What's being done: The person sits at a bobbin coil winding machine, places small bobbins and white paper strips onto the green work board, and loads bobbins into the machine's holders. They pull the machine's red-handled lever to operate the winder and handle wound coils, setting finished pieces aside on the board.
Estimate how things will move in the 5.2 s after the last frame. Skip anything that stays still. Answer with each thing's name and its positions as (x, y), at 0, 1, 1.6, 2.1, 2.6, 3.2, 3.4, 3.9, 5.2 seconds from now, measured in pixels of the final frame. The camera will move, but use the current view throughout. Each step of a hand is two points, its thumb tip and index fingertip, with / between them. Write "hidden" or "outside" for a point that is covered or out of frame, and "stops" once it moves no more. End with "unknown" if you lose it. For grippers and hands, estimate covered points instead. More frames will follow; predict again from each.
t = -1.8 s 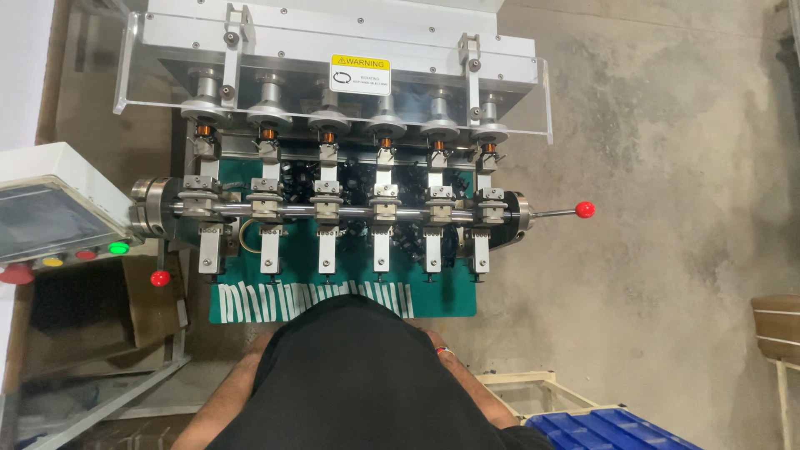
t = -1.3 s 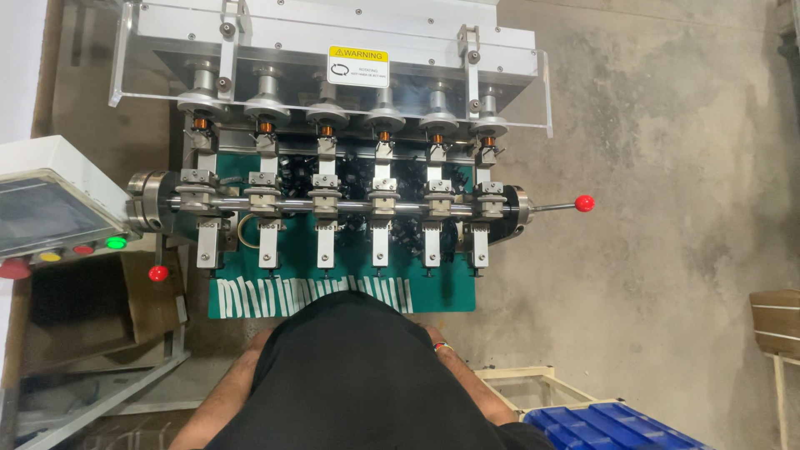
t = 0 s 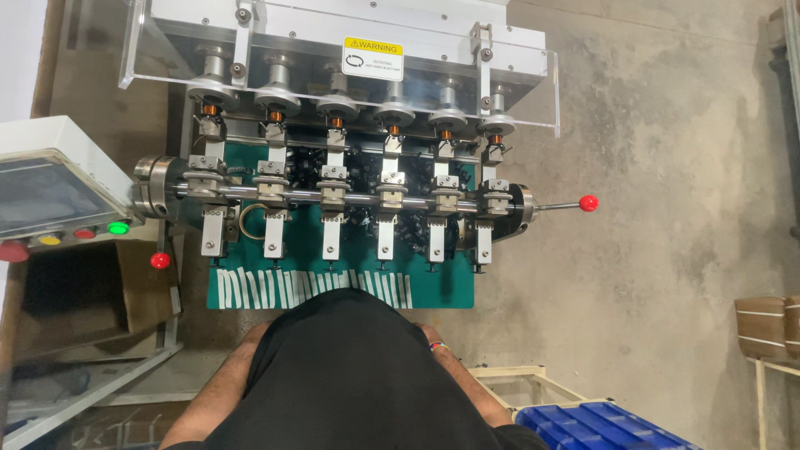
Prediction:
right hand: (395, 332)/(392, 321) (395, 330)/(392, 318) (396, 327)/(393, 317) (396, 327)/(392, 315) (397, 321)/(398, 314) (398, 322)/(397, 315) (397, 321)/(398, 315) (408, 315)/(400, 313) (557, 174)/(563, 175)

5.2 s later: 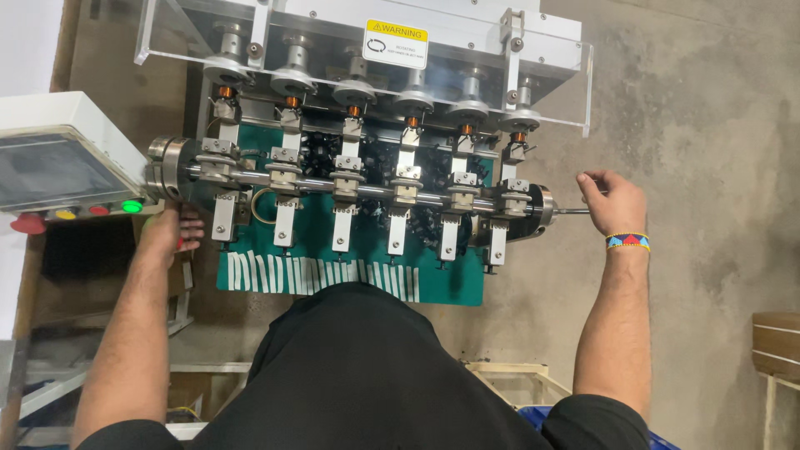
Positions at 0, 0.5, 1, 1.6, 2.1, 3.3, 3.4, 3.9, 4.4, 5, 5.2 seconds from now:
black-handled scissors: hidden hidden hidden hidden hidden (375, 270) (365, 276) (327, 287) (323, 290) stops
left hand: (175, 187)/(200, 208) (175, 196)/(195, 217) (128, 197)/(176, 195) (117, 207)/(168, 205) (303, 317)/(296, 327) (285, 296)/(283, 301) (282, 296)/(280, 301) (264, 302)/(264, 304) (262, 304)/(258, 299) stops
right hand: (581, 177)/(587, 177) (580, 180)/(592, 179) (562, 237)/(553, 256) (526, 207)/(521, 207) (442, 232)/(453, 223) (371, 283)/(382, 267) (363, 287)/(373, 267) (328, 303)/(335, 283) (324, 308)/(332, 289) stops

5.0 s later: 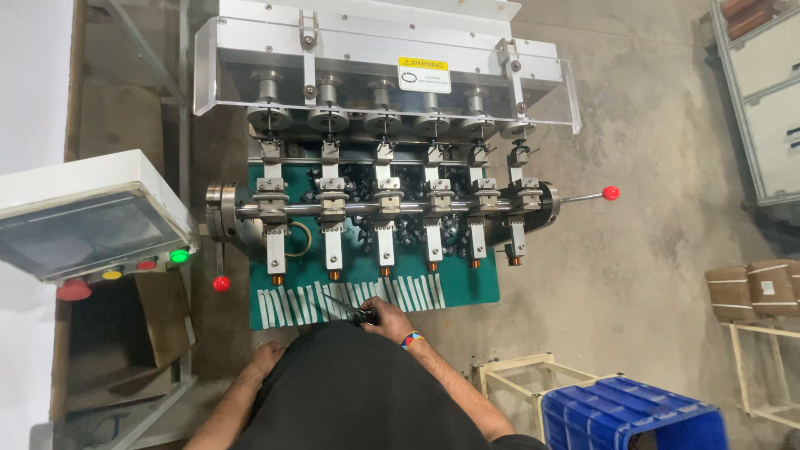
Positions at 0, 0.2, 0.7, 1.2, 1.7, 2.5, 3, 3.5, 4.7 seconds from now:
black-handled scissors: (358, 311) (358, 310) (395, 306) (532, 288) (611, 170) (577, 181) (530, 185) (542, 189) (446, 180)
left hand: (305, 330)/(298, 335) (305, 333)/(299, 336) (327, 334)/(323, 341) (426, 306)/(419, 311) (549, 173)/(538, 173) (527, 164)/(516, 165) (501, 164)/(485, 168) (482, 166)/(475, 169) (406, 155)/(388, 162)
right hand: (360, 324)/(362, 304) (363, 324)/(366, 304) (396, 318)/(398, 299) (545, 299)/(534, 284) (621, 189)/(615, 160) (588, 192)/(580, 173) (543, 204)/(533, 173) (559, 197)/(547, 178) (461, 208)/(453, 166)

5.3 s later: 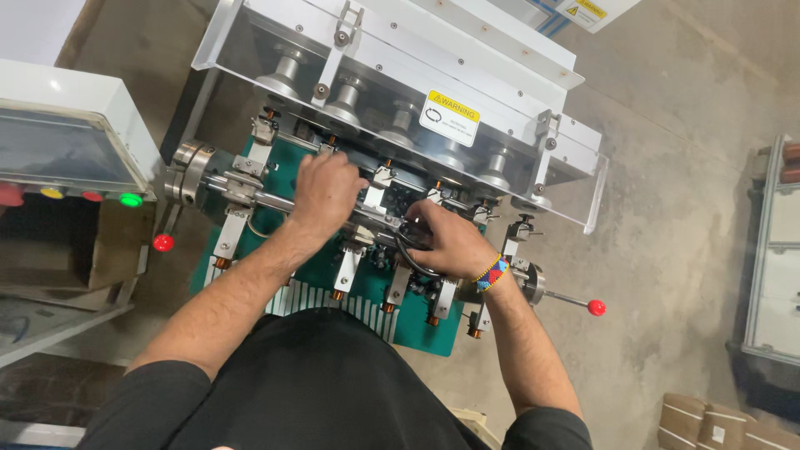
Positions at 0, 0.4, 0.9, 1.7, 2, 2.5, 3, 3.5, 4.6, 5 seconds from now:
black-handled scissors: (400, 229) (341, 209) (331, 200) (302, 249) (387, 340) hidden hidden hidden hidden hidden
copper-wound bobbin: (475, 333) (475, 333) (475, 333) (475, 333) (475, 333) (475, 333) (473, 336) (470, 340) (358, 337) (361, 348)
left hand: (365, 183)/(352, 184) (335, 170)/(321, 170) (291, 148)/(278, 149) (248, 134)/(237, 133) (226, 142)/(219, 136) (412, 321)/(421, 295) (509, 342)/(508, 339) (431, 366)/(433, 364) (354, 340)/(357, 317) (354, 349)/(363, 325)
right hand: (403, 255)/(413, 214) (343, 233)/(358, 189) (326, 235)/(354, 189) (313, 282)/(322, 250) (384, 340)/(387, 329) (431, 277)/(445, 259) (417, 380)/(418, 370) (470, 332)/(453, 328) (366, 365)/(358, 370) (377, 347)/(368, 356)

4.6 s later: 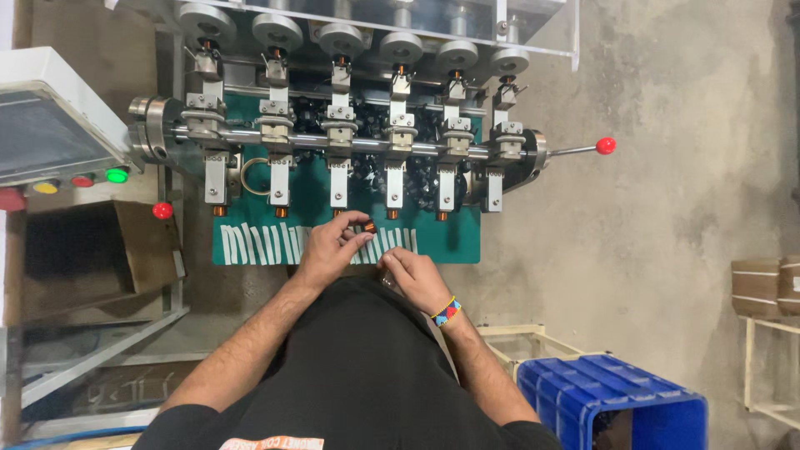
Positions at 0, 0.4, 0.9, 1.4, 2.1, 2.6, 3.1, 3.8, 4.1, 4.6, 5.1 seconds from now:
copper-wound bobbin: (368, 228) (374, 236) (384, 230) (388, 257) (397, 244) (375, 239) (382, 249) (435, 261) (453, 238) stops
copper-wound bobbin: (442, 215) (442, 215) (442, 215) (442, 215) (442, 215) (442, 215) (442, 215) (442, 215) (443, 216) (445, 218) (387, 263)
white paper strip: (414, 240) (414, 240) (414, 240) (417, 243) (401, 273) (385, 247) (388, 249) (434, 260) (438, 255) (443, 246) (449, 238)
left hand: (369, 239)/(367, 219) (372, 247)/(374, 224) (380, 233)/(373, 220) (388, 267)/(375, 240) (392, 261)/(397, 236) (367, 245)/(375, 233) (379, 263)/(388, 222) (437, 257)/(425, 230) (474, 204)/(474, 197) (416, 259)/(415, 257) (380, 275)/(389, 256)
right hand: (387, 256)/(382, 265) (394, 240)/(389, 253) (389, 262)/(383, 269) (413, 226)/(413, 222) (401, 251)/(399, 231) (395, 251)/(392, 250) (404, 247)/(399, 235) (433, 263)/(436, 255) (450, 246)/(452, 234) (444, 209)/(428, 214) (394, 248)/(396, 278)

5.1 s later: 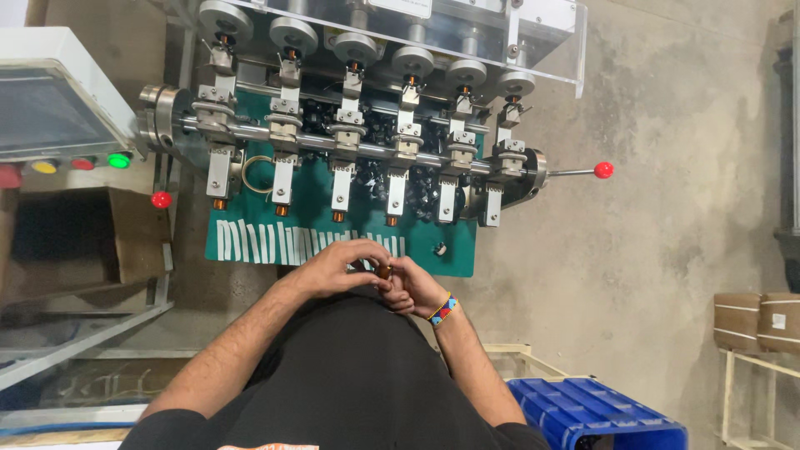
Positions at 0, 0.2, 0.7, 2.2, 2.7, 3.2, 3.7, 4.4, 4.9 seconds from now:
copper-wound bobbin: (382, 270) (377, 242) (403, 258) (372, 257) (376, 250) (387, 252) (401, 264) (366, 261) (396, 269)
white paper strip: hidden hidden hidden (395, 262) (385, 259) (397, 259) (399, 266) (372, 261) (392, 270)
left hand: (375, 282)/(385, 264) (375, 247)/(378, 232) (393, 270)/(400, 247) (372, 269)/(375, 233) (378, 260)/(378, 237) (388, 260)/(385, 241) (381, 261)/(394, 253) (368, 272)/(369, 232) (384, 281)/(372, 250)
right hand: (390, 256)/(389, 287) (405, 245)/(385, 273) (417, 247)/(408, 258) (378, 265)/(380, 255) (389, 279)/(383, 283) (410, 276)/(402, 281) (409, 257)/(406, 253) (378, 256)/(378, 252) (394, 274)/(395, 265)

